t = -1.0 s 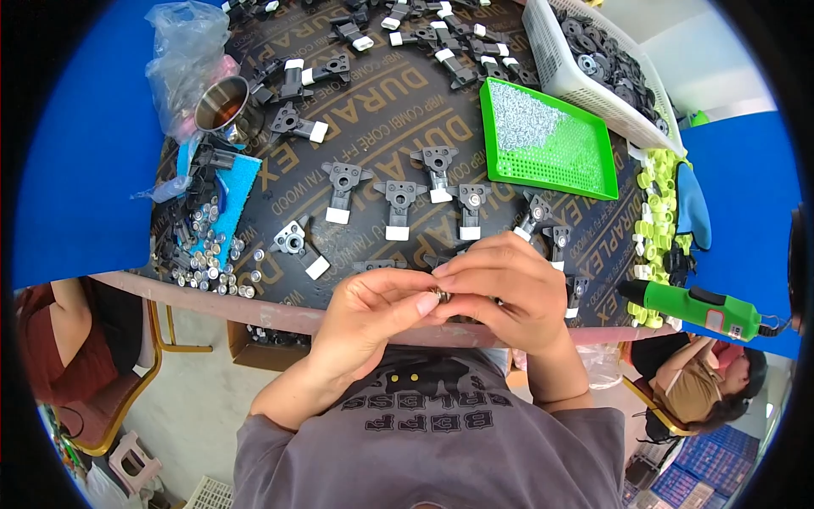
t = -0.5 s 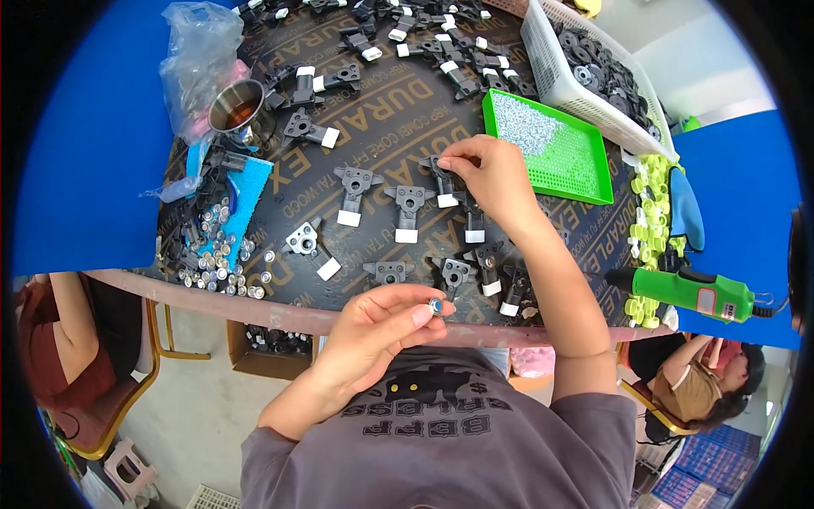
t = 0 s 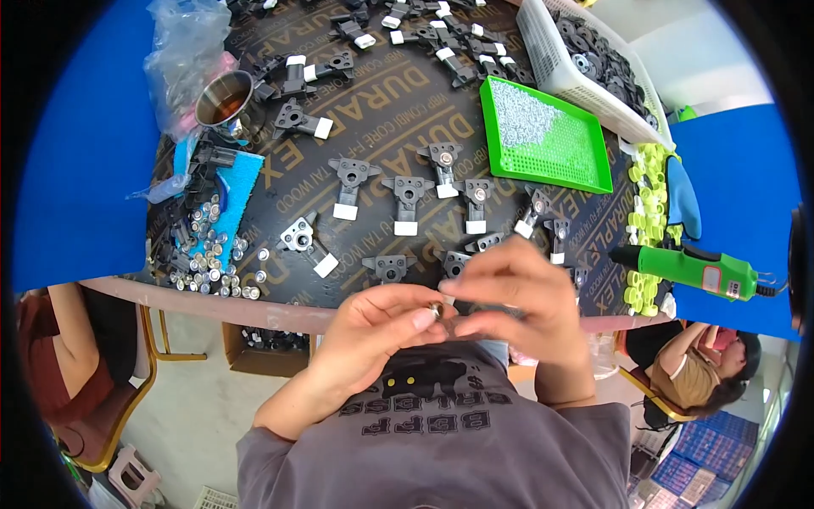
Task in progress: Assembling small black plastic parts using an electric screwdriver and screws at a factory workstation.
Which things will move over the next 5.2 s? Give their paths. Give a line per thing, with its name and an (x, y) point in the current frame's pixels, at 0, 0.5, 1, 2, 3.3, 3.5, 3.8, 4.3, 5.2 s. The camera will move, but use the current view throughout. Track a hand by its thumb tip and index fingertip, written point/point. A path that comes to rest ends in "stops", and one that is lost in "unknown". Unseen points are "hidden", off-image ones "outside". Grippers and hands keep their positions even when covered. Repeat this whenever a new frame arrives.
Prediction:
small round metal insert: (435, 309) (462, 278) (453, 262) (457, 267) (457, 267) (457, 267) (457, 267) (457, 267) hidden
small round metal insert: hidden (432, 309) (390, 271) (389, 275) (389, 275) (389, 275) (389, 275) (389, 275) hidden
small round metal insert: hidden hidden hidden hidden (372, 311) (370, 314) (369, 315) (417, 188) hidden
small round metal insert: hidden hidden hidden hidden hidden hidden hidden (360, 316) (351, 297)
left hand: (419, 314)/(438, 293) (415, 312)/(420, 302) (375, 288)/(384, 275) (254, 297)/(241, 290) (359, 317)/(365, 294) (355, 318)/(368, 299) (352, 315)/(370, 298) (349, 319)/(363, 306) (339, 300)/(353, 286)
right hand: (459, 331)/(452, 285) (470, 283)/(472, 276) (463, 269)/(464, 256) (451, 289)/(448, 273) (381, 320)/(372, 298) (378, 327)/(370, 303) (380, 327)/(370, 304) (425, 196)/(427, 180) (367, 271)/(365, 249)

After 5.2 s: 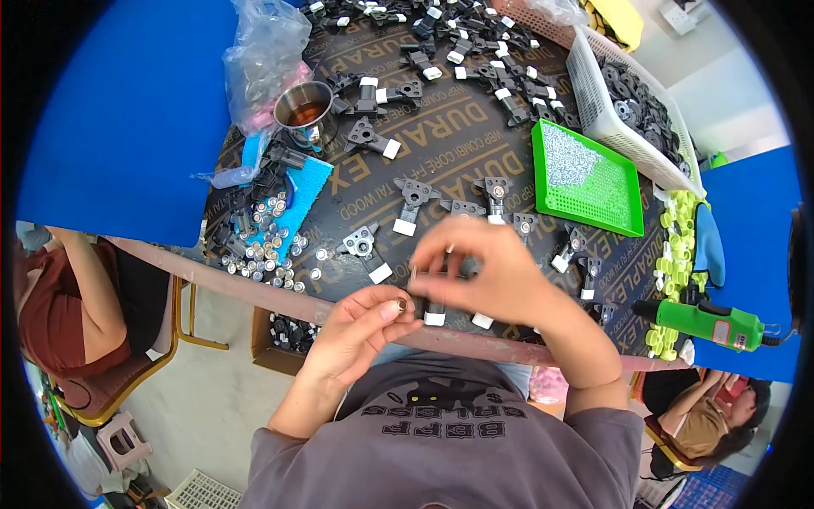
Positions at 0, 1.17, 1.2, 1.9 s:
small round metal insert: (402, 304) (411, 198) stops
left hand: (389, 306)/(403, 295) (365, 303)/(382, 291) (362, 302)/(379, 289) (293, 262)/(286, 249)
right hand: (420, 283)/(421, 263) (390, 315)/(379, 293) (387, 312)/(377, 292) (375, 290)/(365, 278)

